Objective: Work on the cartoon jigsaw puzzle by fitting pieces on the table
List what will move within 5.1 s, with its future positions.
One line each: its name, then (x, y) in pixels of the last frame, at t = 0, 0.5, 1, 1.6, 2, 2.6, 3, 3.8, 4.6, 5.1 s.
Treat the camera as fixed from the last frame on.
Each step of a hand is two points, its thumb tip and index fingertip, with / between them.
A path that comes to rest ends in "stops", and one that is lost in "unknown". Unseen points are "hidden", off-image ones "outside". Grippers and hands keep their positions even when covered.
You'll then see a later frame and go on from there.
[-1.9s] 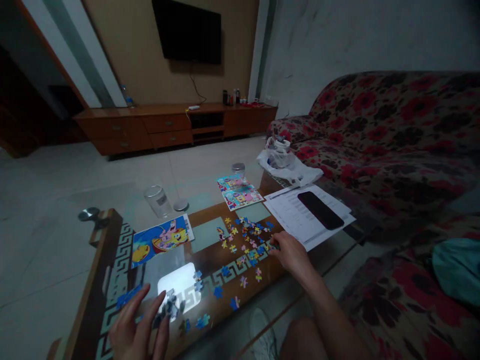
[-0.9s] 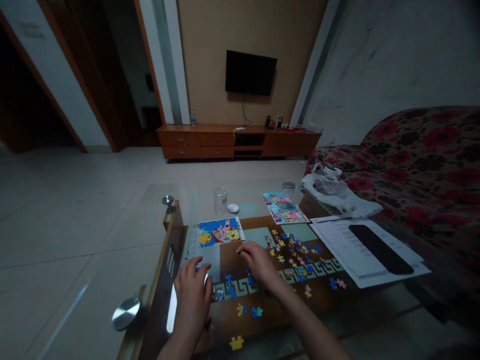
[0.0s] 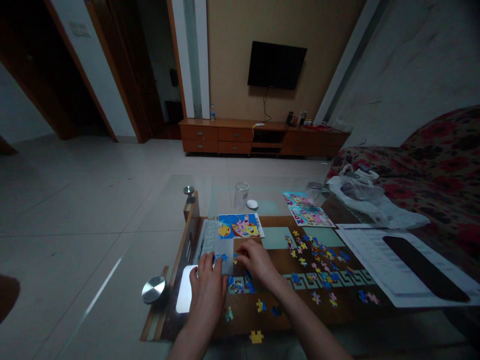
blue jigsaw piece: (235, 260) (231, 258) (230, 259) (231, 261) (233, 264) (258, 253) (281, 267) (270, 272) (266, 274) (266, 274)
left hand: (217, 274)/(222, 259) (220, 278)/(223, 261) (220, 279)/(225, 261) (204, 266)/(207, 253) (204, 265)/(209, 254) (213, 286)/(220, 282) (212, 289)/(219, 285) (241, 313)/(252, 302) (256, 309)/(257, 284) (250, 307)/(252, 288)
right hand: (240, 256)/(236, 253) (237, 262)/(231, 257) (238, 259)/(231, 256) (238, 262)/(233, 260) (238, 266)/(234, 263) (263, 256)/(262, 255) (287, 272)/(286, 270) (282, 290)/(264, 277) (291, 275)/(278, 265) (286, 281)/(273, 274)

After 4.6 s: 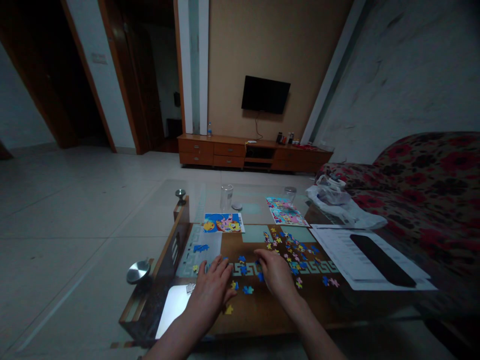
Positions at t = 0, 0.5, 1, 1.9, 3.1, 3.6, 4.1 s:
right hand: (262, 258)/(254, 252) (258, 263)/(248, 259) stops

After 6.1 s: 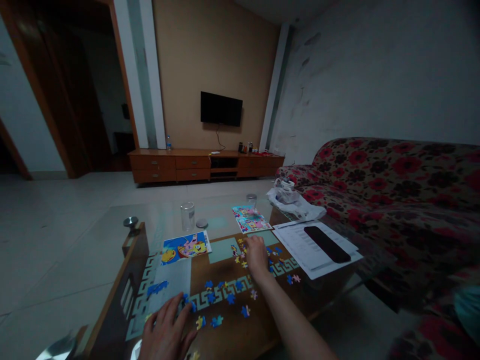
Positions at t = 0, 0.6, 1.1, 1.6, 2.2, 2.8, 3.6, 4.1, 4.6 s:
right hand: (249, 244)/(243, 242) (252, 247)/(246, 245) (240, 259)/(229, 251) (255, 264)/(240, 248) (253, 260)/(242, 248) (262, 257)/(253, 243) (273, 253)/(265, 251) (275, 262)/(265, 260) (277, 258)/(266, 244)

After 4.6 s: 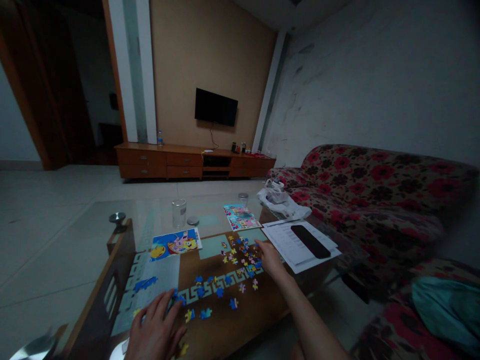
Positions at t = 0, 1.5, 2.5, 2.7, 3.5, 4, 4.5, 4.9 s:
blue jigsaw piece: hidden hidden hidden (271, 249) (264, 251) (262, 246) (209, 255) (161, 273)
left hand: (173, 324)/(181, 305) (172, 326)/(182, 308) (169, 321)/(176, 303) (172, 323)/(180, 305) (137, 300)/(143, 286) (137, 298)/(143, 285) (137, 301)/(142, 284) (150, 304)/(151, 281)
right hand: (265, 254)/(255, 241) (277, 251)/(267, 241) (268, 254)/(265, 251) (276, 251)/(269, 249) (266, 253)/(265, 254) (263, 250)/(260, 250) (212, 256)/(208, 254) (165, 272)/(160, 271)

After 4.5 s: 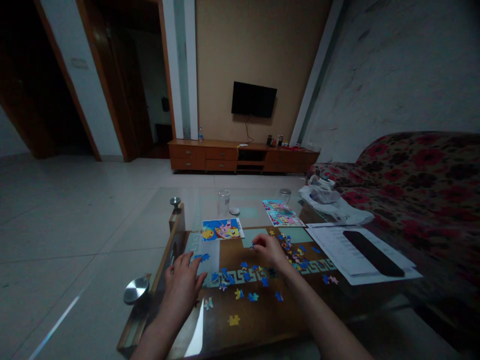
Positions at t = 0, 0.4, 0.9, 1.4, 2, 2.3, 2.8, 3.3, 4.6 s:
blue jigsaw piece: (253, 246) (213, 253) (210, 253) (211, 254) (211, 254) (209, 254) (214, 251) (210, 254) (208, 254)
left hand: (198, 272)/(200, 259) (207, 277)/(207, 258) (209, 274)/(209, 259) (207, 272)/(209, 259) (206, 271)/(210, 260) (205, 272)/(209, 259) (204, 270)/(210, 258) (201, 264)/(206, 251) (202, 270)/(209, 258)
right hand: (257, 248)/(252, 245) (216, 253)/(212, 252) (213, 253)/(210, 250) (213, 257)/(210, 252) (213, 257)/(209, 252) (215, 255)/(210, 254) (219, 250)/(211, 243) (213, 258)/(210, 250) (214, 255)/(208, 253)

